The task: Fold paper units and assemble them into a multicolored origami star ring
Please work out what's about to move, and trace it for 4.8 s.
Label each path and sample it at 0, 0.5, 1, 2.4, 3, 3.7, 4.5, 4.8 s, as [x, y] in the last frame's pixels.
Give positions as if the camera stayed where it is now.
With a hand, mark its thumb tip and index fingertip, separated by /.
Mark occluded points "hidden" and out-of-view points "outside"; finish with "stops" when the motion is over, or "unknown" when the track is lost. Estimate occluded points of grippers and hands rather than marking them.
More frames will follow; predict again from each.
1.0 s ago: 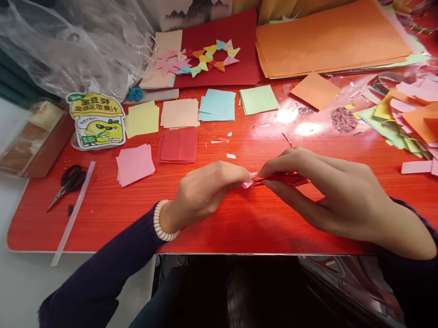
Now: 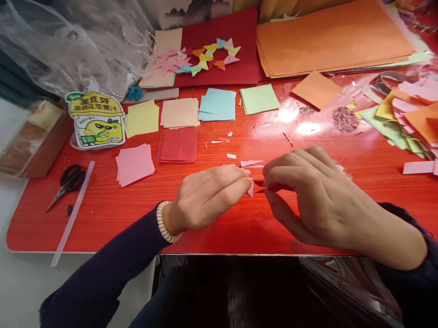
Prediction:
origami chain with pink ends (larger part of the star ring): [248, 175] [239, 170] [235, 166] [233, 201] [233, 201] [233, 179] [232, 166] [210, 164]
red, orange and yellow origami chain (smaller part of the star ring): [277, 187] [286, 193] [285, 192] [283, 181] [267, 190] [299, 151] [302, 147] [300, 153]
left hand: [237, 192]/[253, 188] [239, 201]/[249, 192] [242, 200]/[250, 195] [256, 193]/[256, 183] [237, 182]/[243, 195] [245, 207]/[243, 196] [237, 186]/[252, 181] [180, 134]/[199, 140]
right hand: [273, 188]/[266, 192] [274, 191]/[269, 194] [271, 191]/[267, 190] [273, 195]/[275, 185] [258, 208]/[255, 194] [280, 160]/[280, 154] [287, 154]/[287, 147] [287, 151]/[289, 145]

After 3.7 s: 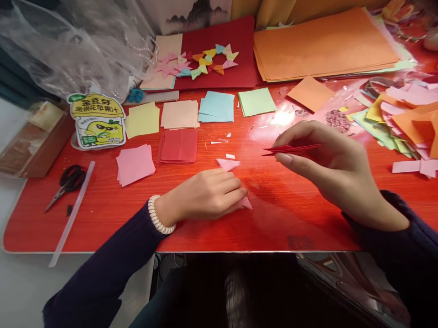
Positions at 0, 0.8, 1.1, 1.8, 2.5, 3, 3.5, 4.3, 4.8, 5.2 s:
origami chain with pink ends (larger part of the star ring): [233, 178] [232, 164] [211, 162] [232, 176] [243, 174] [243, 176] [243, 178] [246, 179] [246, 180] [249, 180]
red, orange and yellow origami chain (smaller part of the star ring): [294, 149] [297, 146] [296, 151] [283, 150] [280, 168] [283, 170] [284, 170] [284, 173] [280, 182] [269, 183]
left hand: [244, 204]/[242, 194] [236, 183]/[251, 178] [183, 133]/[200, 139] [237, 160]/[226, 148] [243, 177]/[246, 173] [242, 178]/[250, 175] [243, 180]/[251, 178] [244, 185]/[258, 179] [243, 183]/[253, 179] [240, 184]/[255, 181]
right hand: [277, 159]/[277, 152] [284, 152]/[284, 146] [283, 150]/[285, 144] [271, 157]/[267, 152] [269, 174]/[264, 172] [271, 176]/[266, 179] [271, 176]/[267, 177] [271, 176]/[265, 177] [276, 177]/[267, 178] [277, 186]/[264, 189]

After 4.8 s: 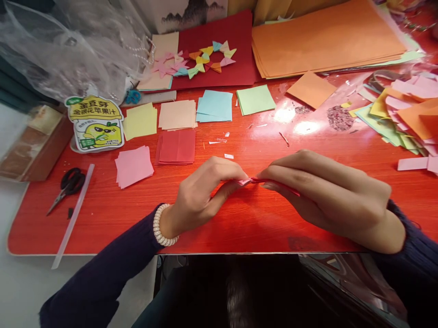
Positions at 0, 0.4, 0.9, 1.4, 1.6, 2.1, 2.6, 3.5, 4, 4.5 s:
origami chain with pink ends (larger part of the star ring): [243, 182] [246, 182] [237, 174] [231, 167] [231, 167] [246, 180] [243, 183] [239, 199] [235, 189] [233, 185]
red, orange and yellow origami chain (smaller part of the star ring): [277, 184] [265, 185] [263, 195] [280, 205] [279, 211] [279, 183] [286, 180] [283, 184] [275, 179] [270, 176]
left hand: [241, 185]/[250, 181] [237, 186]/[251, 183] [237, 204]/[247, 198] [242, 196]/[238, 206] [242, 200]/[236, 208] [236, 190]/[253, 187] [243, 180]/[255, 177] [244, 178]/[254, 183] [237, 172]/[245, 164] [240, 168]/[243, 169]
right hand: [273, 178]/[263, 180] [274, 188]/[261, 191] [280, 195]/[263, 194] [278, 195]/[266, 200] [283, 201]/[261, 202] [266, 183]/[260, 178] [268, 175]/[259, 169] [271, 180]/[256, 174] [259, 173]/[253, 162] [255, 165]/[253, 150]

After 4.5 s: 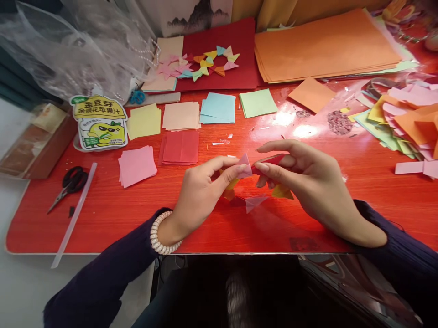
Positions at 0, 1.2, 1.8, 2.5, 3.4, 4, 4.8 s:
origami chain with pink ends (larger part of the star ring): [238, 185] [241, 188] [243, 176] [244, 189] [253, 189] stops
red, orange and yellow origami chain (smaller part of the star ring): [275, 177] [272, 182] [258, 141] [269, 171] [232, 167] [228, 165] [230, 164]
left hand: [246, 168]/[248, 170] [248, 166]/[248, 173] [236, 155]/[236, 161] [251, 172]/[251, 180] [248, 172]/[243, 165] [240, 161]/[240, 163] [239, 160]/[239, 162]
right hand: [260, 166]/[257, 151] [261, 165]/[254, 171] [276, 146]/[270, 124] [260, 166]/[258, 177] [256, 177]/[255, 177] [257, 170]/[249, 177] [257, 171]/[247, 176]

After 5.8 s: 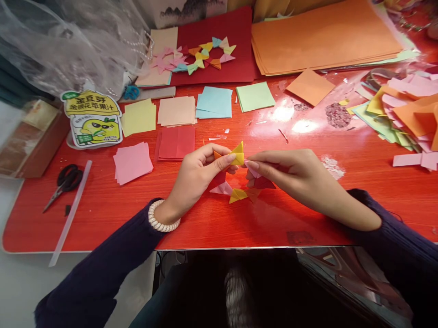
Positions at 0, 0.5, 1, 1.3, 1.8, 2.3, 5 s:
origami chain with pink ends (larger part of the star ring): [246, 186] [246, 187] [246, 181] [246, 183] [253, 186] [252, 181] [230, 132]
red, orange and yellow origami chain (smaller part of the star ring): [224, 160] [226, 162] [224, 164] [224, 166] [226, 178] [226, 176] [203, 118]
left hand: [236, 156]/[236, 158] [240, 160]/[239, 163] [234, 155]/[237, 153] [236, 156]/[237, 156] [238, 159]/[238, 165] [235, 155]/[233, 161] [202, 127]/[207, 135]
right hand: [253, 166]/[243, 172] [251, 167]/[240, 168] [250, 160]/[245, 163] [249, 162]/[242, 161] [248, 160]/[246, 169] [253, 152]/[246, 150] unknown

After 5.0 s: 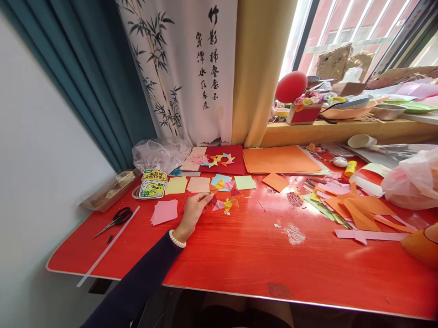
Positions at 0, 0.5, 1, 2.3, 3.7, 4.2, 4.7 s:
origami chain with pink ends (larger part of the star ring): [229, 200] [233, 206] [234, 203] [233, 211] [248, 143] [254, 142] [252, 144]
red, orange and yellow origami chain (smaller part of the star ring): [216, 191] [221, 197] [220, 196] [220, 206] [244, 139] [250, 137] [248, 140]
left hand: [215, 195]/[217, 200] [219, 199]/[221, 205] [219, 200]/[220, 205] [218, 199]/[218, 197] [208, 158]/[210, 158] unknown

